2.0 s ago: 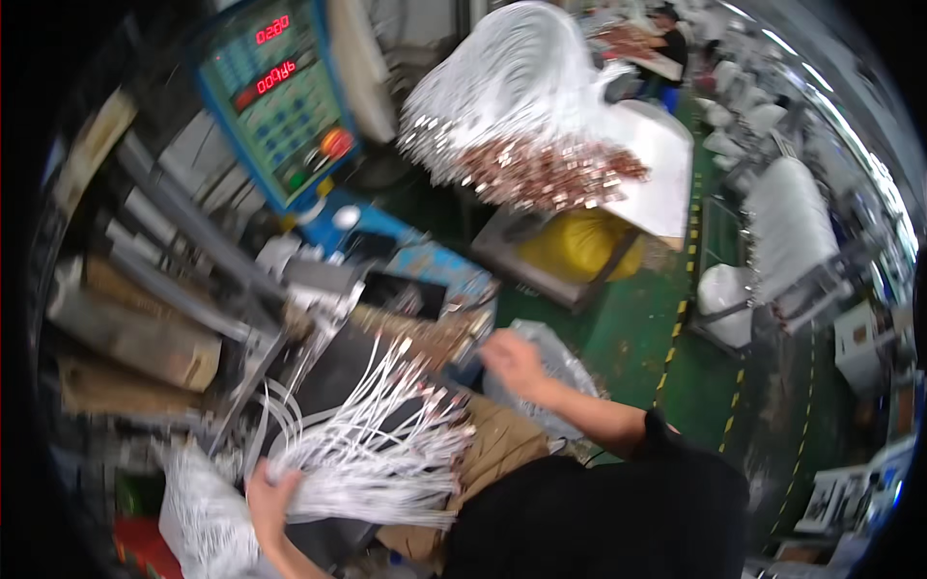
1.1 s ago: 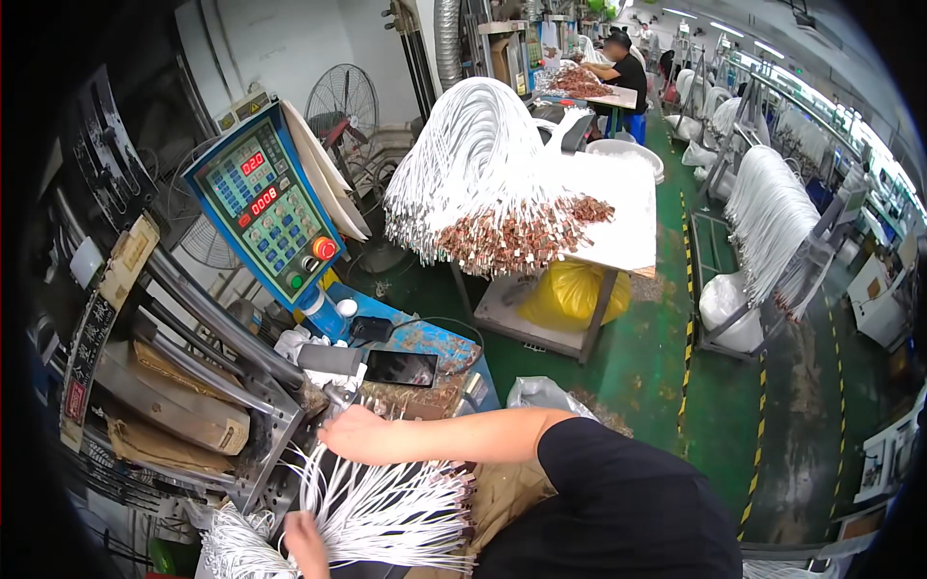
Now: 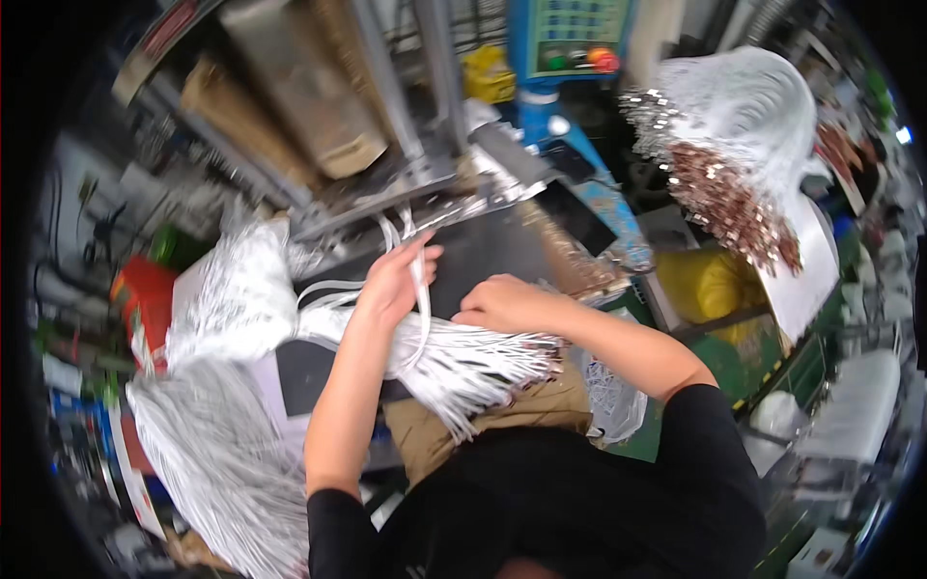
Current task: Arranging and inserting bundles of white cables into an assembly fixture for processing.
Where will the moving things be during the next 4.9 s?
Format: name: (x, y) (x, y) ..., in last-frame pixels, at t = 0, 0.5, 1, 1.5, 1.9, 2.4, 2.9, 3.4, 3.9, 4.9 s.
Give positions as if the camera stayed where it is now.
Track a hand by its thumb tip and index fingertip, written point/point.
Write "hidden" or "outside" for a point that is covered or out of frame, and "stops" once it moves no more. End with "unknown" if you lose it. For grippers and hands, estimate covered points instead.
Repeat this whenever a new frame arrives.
metal fixture bar: (458, 204) (436, 237) (444, 245) (446, 248) (446, 247) (454, 247) (458, 243) (452, 247) (454, 254) (450, 266)
metal fixture bar: hidden hidden hidden hidden hidden hidden hidden hidden (367, 182) (384, 213)
bunch of four white cables: (394, 232) (394, 232) (394, 232) (394, 232) (394, 232) (394, 232) (394, 232) (394, 232) (394, 232) (362, 247)
bunch of four white cables: (422, 289) (440, 299) (444, 299) (443, 302) (443, 301) (443, 302) (444, 305) (444, 307) (446, 307) (465, 317)
left hand: (415, 245)/(430, 236) (442, 263)/(449, 264) (461, 275)/(465, 283) (459, 275)/(463, 285) (461, 272)/(465, 281) (450, 271)/(458, 279) (447, 270)/(455, 281) (452, 271)/(461, 281) (440, 277)/(436, 295) (380, 230)/(398, 239)
right hand: (462, 324)/(473, 319) (470, 243)/(455, 224) (471, 246)/(460, 247) (467, 261)/(461, 250) (462, 261)/(459, 248) (467, 264)/(468, 255) (469, 263)/(469, 252) (470, 266)/(468, 253) (471, 267)/(470, 255) (380, 154)/(397, 136)

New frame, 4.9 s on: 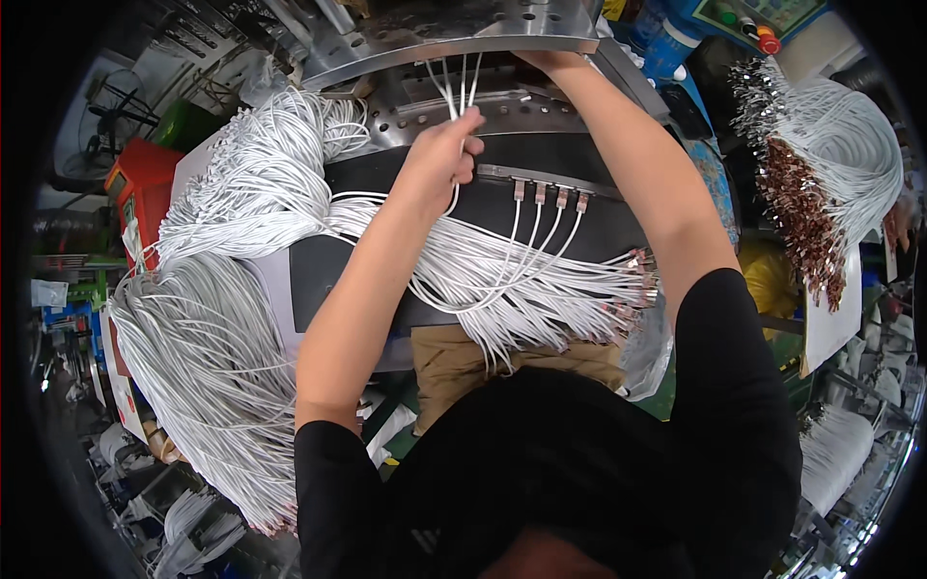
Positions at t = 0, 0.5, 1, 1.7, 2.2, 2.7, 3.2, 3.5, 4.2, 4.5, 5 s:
metal fixture bar: (547, 178) (547, 178) (511, 136) hidden hidden hidden hidden hidden hidden hidden hidden
metal fixture bar: (494, 94) (504, 116) (527, 130) stops
bunch of four white cables: (458, 123) (322, 153) hidden hidden hidden hidden hidden hidden hidden hidden hidden
bunch of four white cables: (539, 239) (539, 239) (519, 194) (491, 119) (477, 126) (491, 125) stops
white plastic runner: hidden (512, 133) (531, 150) (531, 150) (531, 150) (531, 150) (531, 150) (531, 150) (531, 150) (531, 150) (712, 306)
left hand: (477, 108)/(492, 125) (314, 151)/(320, 163) (545, 243)/(530, 240) (483, 74)/(473, 57) (453, 76)/(448, 46) (439, 235)/(440, 237) (398, 334)/(411, 336) (410, 323)/(427, 324) (403, 333)/(415, 333) (526, 268)/(522, 228) (434, 184)/(430, 170)
right hand: (487, 23)/(512, 11) (539, 118)/(543, 92) (570, 140)/(565, 124) (502, 43)/(507, 34) (476, 76)/(483, 46) (655, 145)/(641, 132) (626, 356)/(624, 339) (651, 342)/(655, 323) (657, 309)/(655, 320) (594, 202)/(578, 188) (712, 300)/(703, 300)

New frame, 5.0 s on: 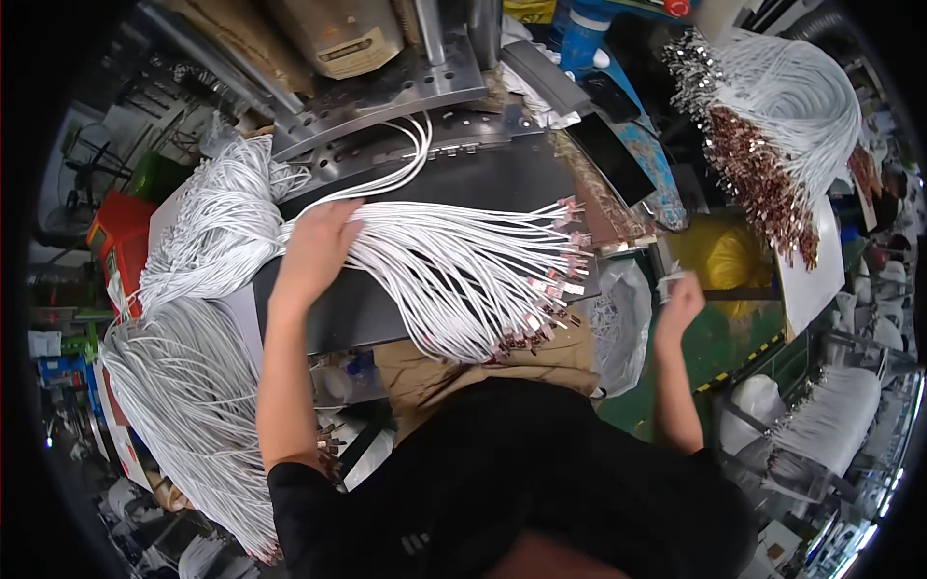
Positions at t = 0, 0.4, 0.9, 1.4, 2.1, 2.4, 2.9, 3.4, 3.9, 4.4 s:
bunch of four white cables: (435, 214) (417, 174) (417, 154) (435, 165) (444, 177) (471, 202) (433, 259) (440, 223) (463, 237) (455, 234)
white plastic runner: (671, 284) (631, 280) hidden hidden hidden hidden hidden hidden hidden hidden
left hand: (364, 217)/(360, 205) (330, 212)/(327, 221) (362, 214)/(368, 218) (369, 206)/(373, 208) (388, 188)/(387, 205) (426, 216)/(421, 239) (482, 239)/(497, 242) (442, 166)/(453, 162) (484, 200)/(482, 203) (472, 189)/(480, 196)
right hand: (670, 278)/(661, 280) (641, 286)/(639, 278) (472, 166)/(462, 116) (487, 156)/(486, 144) (493, 191)/(493, 182) (528, 199)/(519, 185) (470, 192)/(453, 185) (479, 158)/(474, 136) (504, 165)/(485, 164) (501, 171)/(487, 161)

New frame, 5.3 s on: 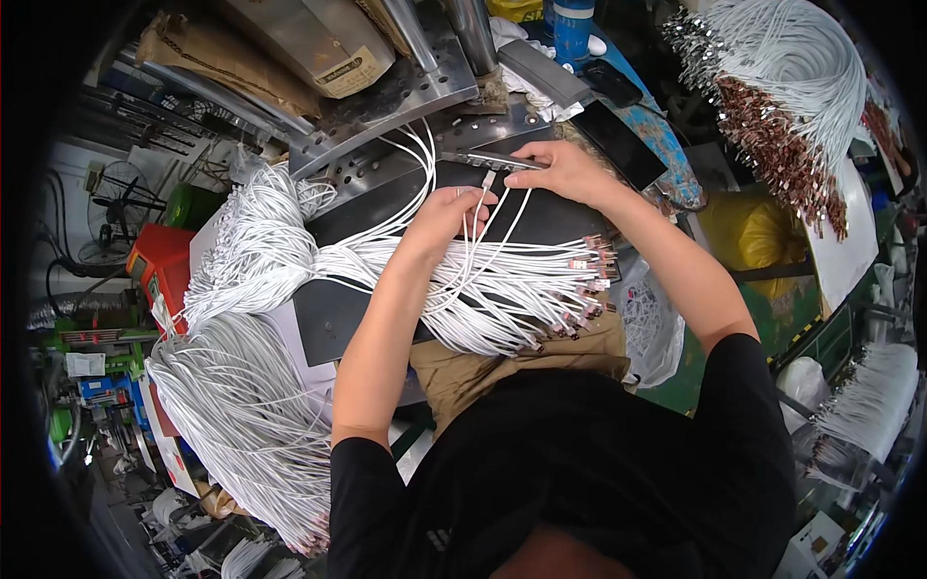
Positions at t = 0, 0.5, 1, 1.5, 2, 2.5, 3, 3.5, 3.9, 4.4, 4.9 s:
metal fixture bar: hidden hidden (389, 100) (389, 100) (395, 100) (414, 139) (469, 151) stops
metal fixture bar: (492, 159) (490, 155) (494, 167) (493, 192) (493, 192) (493, 192) (470, 180) hidden hidden hidden hidden
bunch of four white cables: (426, 159) (426, 159) (426, 159) (426, 159) (376, 170) (258, 242) hidden hidden hidden hidden hidden
bunch of four white cables: (484, 229) (484, 227) (486, 230) (508, 245) (508, 245) (508, 245) (482, 224) (400, 135) (420, 170) (420, 163) (413, 172)
white plastic runner: hidden hidden hidden hidden hidden (427, 153) (464, 171) stops
left hand: (480, 192)/(492, 201) (476, 189)/(485, 204) (476, 190)/(484, 209) (410, 155)/(418, 169) (412, 164)/(429, 172) (251, 245)/(268, 253) (505, 255)/(495, 248) (424, 148)/(415, 163) (387, 137)/(382, 127) (390, 119)/(376, 103) (397, 361)/(417, 371)
right hand: (510, 183)/(512, 168) (511, 180)/(512, 166) (514, 191)/(511, 176) (501, 143)/(512, 132) (412, 62)/(413, 59) (445, 119)/(447, 106) (520, 172)/(509, 160) (421, 54)/(422, 52) (399, 121)/(398, 99) (423, 109)/(415, 93) (655, 267)/(652, 274)

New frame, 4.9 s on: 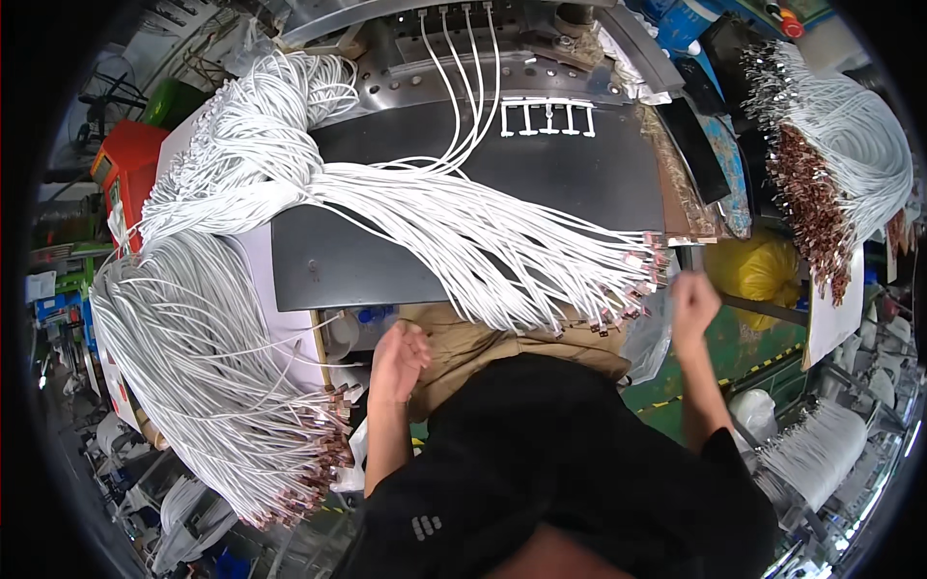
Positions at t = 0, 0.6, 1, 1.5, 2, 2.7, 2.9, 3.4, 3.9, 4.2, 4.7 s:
bunch of four white cables: hidden hidden hidden hidden hidden hidden hidden (511, 170) (520, 107) (499, 124) (554, 175)
white plastic runner: (547, 119) (547, 119) (547, 119) (547, 119) (547, 119) (744, 287) hidden hidden hidden hidden hidden
left hand: (389, 313)/(410, 329) (389, 304)/(404, 309) (389, 293)/(414, 292) (533, 282)/(540, 276) (477, 280)/(504, 268) (365, 320)/(389, 331) (515, 245)/(515, 221) (395, 172)/(385, 158) (425, 168)/(425, 161) (430, 134)/(426, 132) (508, 187)/(492, 214)
right hand: (684, 277)/(678, 282) (627, 325)/(632, 305) (644, 299)/(652, 279) (649, 294)/(644, 279) (699, 235)/(683, 235) (751, 283)/(739, 279) (629, 321)/(629, 326) (707, 239)/(701, 225) (594, 101)/(596, 81) (576, 161)/(576, 136) (588, 165)/(571, 147)

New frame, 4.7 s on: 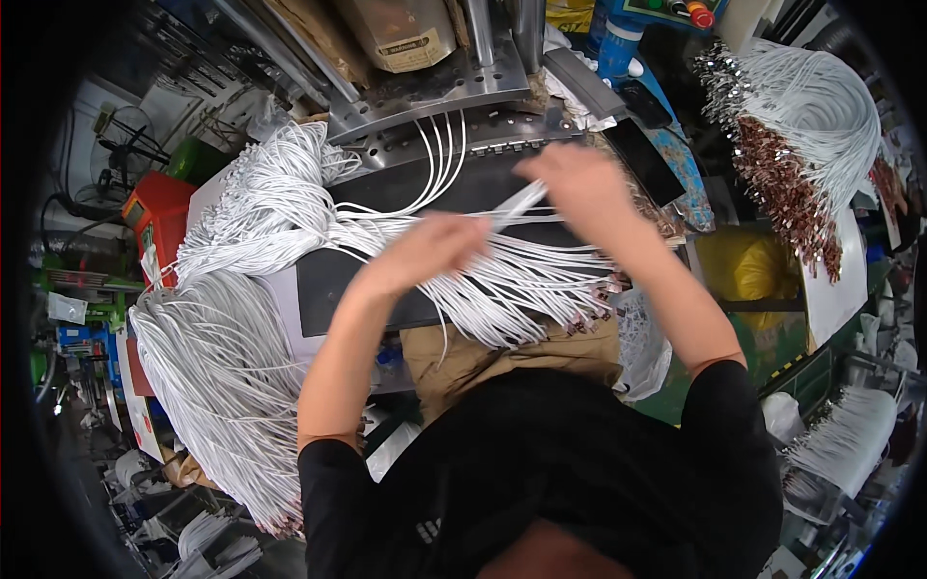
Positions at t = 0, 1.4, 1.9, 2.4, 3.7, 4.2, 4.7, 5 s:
metal fixture bar: (507, 146) (506, 144) (506, 144) (514, 146) (510, 170) (497, 185) stops
bunch of four white cables: (443, 156) (443, 156) (443, 156) (443, 156) (443, 156) (435, 149) (401, 130) (241, 227)
bunch of four white cables: (514, 207) (496, 224) (493, 223) (496, 218) (500, 230) (506, 236) stops
white plastic runner: hidden hidden hidden hidden hidden hidden (446, 109) (422, 116)
left hand: (477, 222)/(468, 247) (514, 184)/(516, 194) (500, 183)/(502, 190) (497, 171)/(501, 181) (496, 189)/(494, 210) (424, 119)/(430, 130) (407, 170)/(426, 175) (211, 211)/(226, 232)
right hand: (543, 194)/(527, 182) (527, 155)/(518, 162) (529, 162)/(527, 158) (525, 168)/(527, 160) (526, 192)/(527, 174) (473, 87)/(478, 73) (460, 45)/(464, 44) (448, 73)/(456, 65)

